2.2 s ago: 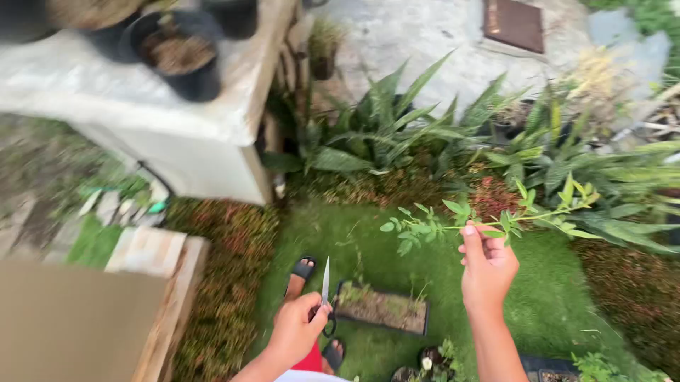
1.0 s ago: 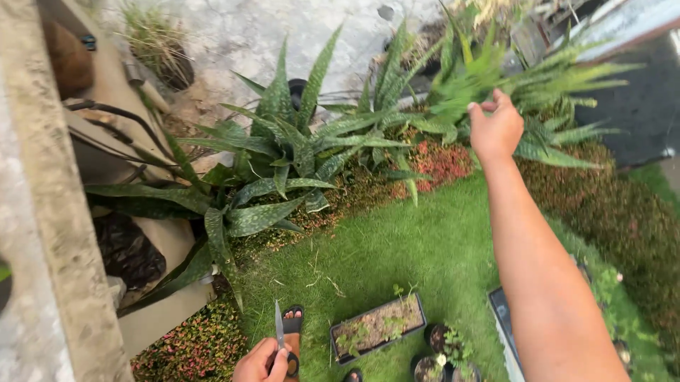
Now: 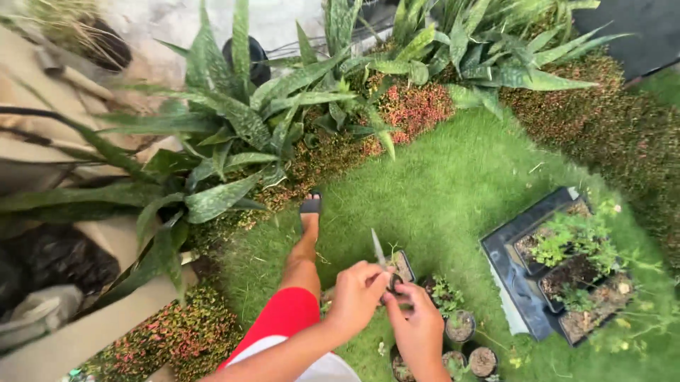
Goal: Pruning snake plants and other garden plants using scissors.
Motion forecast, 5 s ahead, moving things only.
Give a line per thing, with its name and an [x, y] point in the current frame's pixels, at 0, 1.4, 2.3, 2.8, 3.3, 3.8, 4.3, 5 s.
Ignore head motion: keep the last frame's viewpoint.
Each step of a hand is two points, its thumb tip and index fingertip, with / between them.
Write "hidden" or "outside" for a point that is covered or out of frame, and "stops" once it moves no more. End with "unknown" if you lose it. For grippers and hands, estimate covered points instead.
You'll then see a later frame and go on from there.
black-handled scissors: [385, 267] [436, 68] [365, 85] [372, 82] [364, 86] [360, 107] [367, 81] [362, 84]
broad mottled snake plant leaf: hidden [384, 90] [378, 110] [376, 117] [363, 119] [369, 105] [367, 115] [363, 106]
left hand: [386, 277]/[389, 275] [422, 102]/[415, 107] [390, 117]/[387, 120] [382, 135]/[382, 135] [363, 157]/[366, 152] [381, 123]/[378, 128] [370, 132]/[372, 136] [371, 130]/[374, 130]
right hand: [388, 297]/[397, 287] [446, 68]/[453, 77] [370, 88]/[375, 76] [378, 83]/[379, 72] [359, 89]/[369, 87] [366, 107]/[371, 103] [371, 85]/[377, 76] [369, 86]/[365, 68]

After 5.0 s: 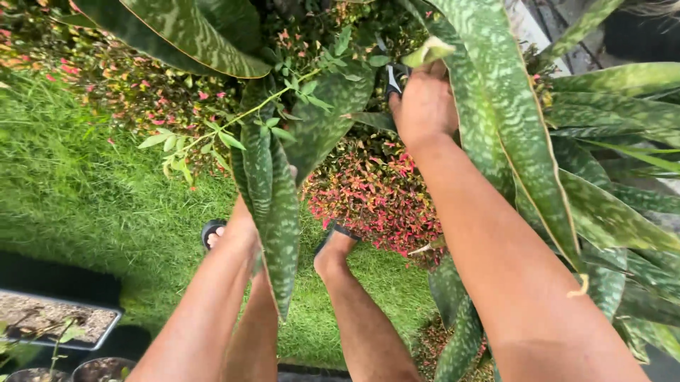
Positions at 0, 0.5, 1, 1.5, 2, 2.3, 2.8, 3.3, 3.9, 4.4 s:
black-handled scissors: [392, 74] [395, 70] [393, 72] [398, 68] [394, 71] [409, 61] hidden hidden [389, 109] outside
broad mottled snake plant leaf: [327, 117] [323, 120] [333, 129] [340, 132] [330, 120] [352, 122] [365, 127] [361, 124] [288, 363] outside
left hand: [281, 168]/[287, 172] [300, 170]/[296, 174] [313, 177]/[312, 171] [323, 181]/[328, 174] [307, 170]/[308, 162] [343, 183]/[349, 183] [358, 186]/[363, 181] [355, 187]/[361, 185] [258, 380]/[238, 348] outside
right hand: [393, 98]/[438, 62] [397, 91]/[435, 51] [392, 91]/[425, 54] [390, 84]/[422, 54] [391, 96]/[420, 87] [425, 69]/[430, 66] [424, 69]/[426, 67] [419, 75]/[422, 67] [387, 147]/[403, 172] outside

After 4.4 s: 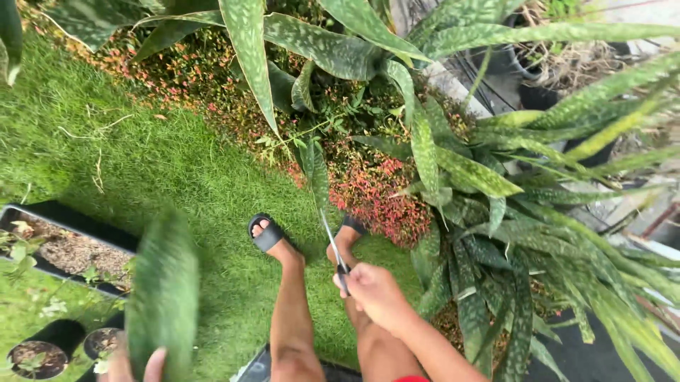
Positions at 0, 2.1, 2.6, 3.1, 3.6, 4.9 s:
black-handled scissors: [339, 261] outside outside outside outside [489, 357]
broad mottled snake plant leaf: [163, 297] outside hidden hidden hidden hidden
left hand: [160, 351]/[121, 337] outside outside outside outside [497, 352]/[500, 343]
right hand: [342, 278]/[348, 289] outside outside outside outside [490, 355]/[483, 361]

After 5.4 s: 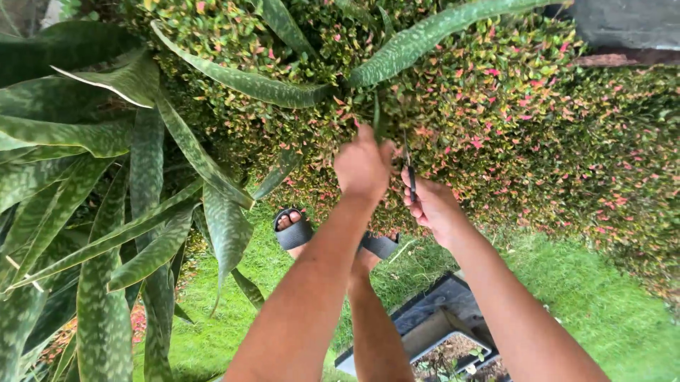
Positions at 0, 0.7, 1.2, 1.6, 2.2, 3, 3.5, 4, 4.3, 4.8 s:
black-handled scissors: [410, 173] [419, 138] [395, 149] [382, 116] [380, 109] [380, 111] [380, 112] [380, 113] [370, 116] [387, 227]
small snake plant leaf: [377, 117] [343, 126] [334, 135] [336, 136] [331, 131] [328, 120] [328, 114] [333, 120] [319, 130] [263, 334]
left hand: [389, 144]/[371, 140] [321, 149]/[317, 147] [315, 157]/[315, 151] [320, 152]/[318, 149] [319, 139]/[316, 146] [317, 124]/[317, 133] [317, 120]/[318, 130] [324, 126]/[322, 135] [310, 144]/[309, 155] [271, 366]/[243, 338]
right hand: [406, 174]/[410, 194] [415, 122]/[417, 143] [385, 146]/[401, 163] [376, 105]/[386, 129] [375, 100]/[386, 124] [383, 101]/[390, 126] [377, 99]/[386, 124] [371, 100]/[378, 115] [364, 104]/[372, 124] [387, 239]/[395, 261]

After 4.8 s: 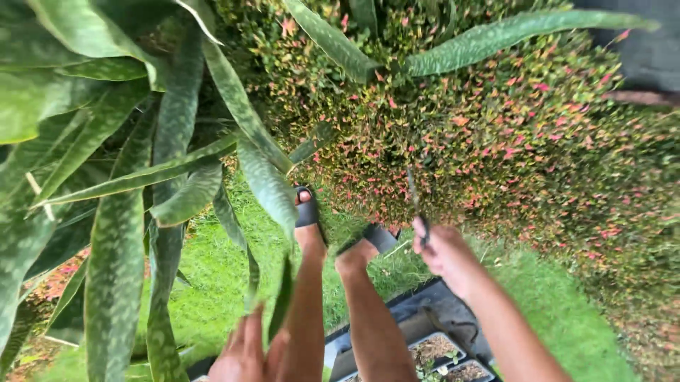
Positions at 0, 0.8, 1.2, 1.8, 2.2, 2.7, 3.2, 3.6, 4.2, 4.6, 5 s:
black-handled scissors: [418, 212] [427, 238] [435, 244] [442, 193] [383, 119] [405, 124] [398, 113] [389, 115] [389, 106] [389, 111] [386, 105]
narrow snake plant leaf: [310, 144] [313, 134] [348, 166] [362, 136] [360, 140] [322, 139] [321, 136] [316, 134] [322, 137] stops
left hand: [281, 332]/[255, 300] [317, 160]/[296, 129] [335, 163]/[341, 143] [356, 156]/[350, 154] [352, 163]/[349, 154] [318, 152]/[318, 162] [317, 143]/[319, 150] [312, 138]/[314, 140] [320, 143]/[326, 147] stops
right hand: [417, 223]/[420, 246] [429, 246]/[424, 265] [436, 253]/[430, 272] [441, 200]/[438, 228] [379, 114]/[386, 141] [403, 115]/[411, 138] [398, 108]/[409, 132] [387, 104]/[395, 128] [386, 95]/[396, 119] [384, 103]/[395, 126] [380, 97]/[391, 119]

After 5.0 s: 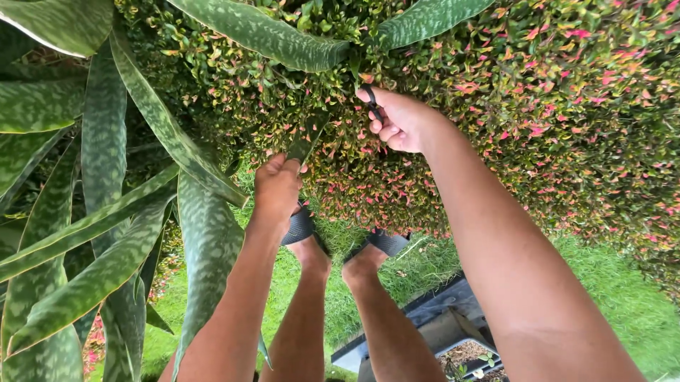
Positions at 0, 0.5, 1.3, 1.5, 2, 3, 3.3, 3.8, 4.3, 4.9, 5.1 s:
black-handled scissors: [368, 99] [370, 96] [406, 247] [436, 239] [371, 94] [360, 90] [361, 98] [359, 105] [361, 97] [360, 87] [360, 95]
narrow snake plant leaf: [306, 141] [314, 139] [282, 334] [308, 282] [330, 270] stops
long curved snake plant leaf: [266, 35] [266, 35] [266, 35] [266, 35] [209, 15] [267, 45] [271, 47] [264, 49] [259, 67] [266, 91] [263, 89]
left hand: [297, 160]/[304, 165] [303, 160]/[310, 165] [296, 228]/[292, 222] outside/[296, 364] [324, 47]/[303, 10] [248, 49]/[246, 37] [250, 46]/[247, 27] [249, 45]/[249, 31] [260, 59]/[256, 46] [267, 80]/[266, 69] [265, 89]/[263, 78]
right hand: [358, 91]/[377, 115] [359, 87]/[373, 109] [406, 262]/[418, 288] [438, 259]/[440, 292] [372, 80]/[374, 118] [364, 74]/[360, 106] [364, 81]/[360, 113] [364, 93]/[359, 125] [363, 83]/[356, 114] [357, 68]/[357, 100] [355, 82]/[357, 108]

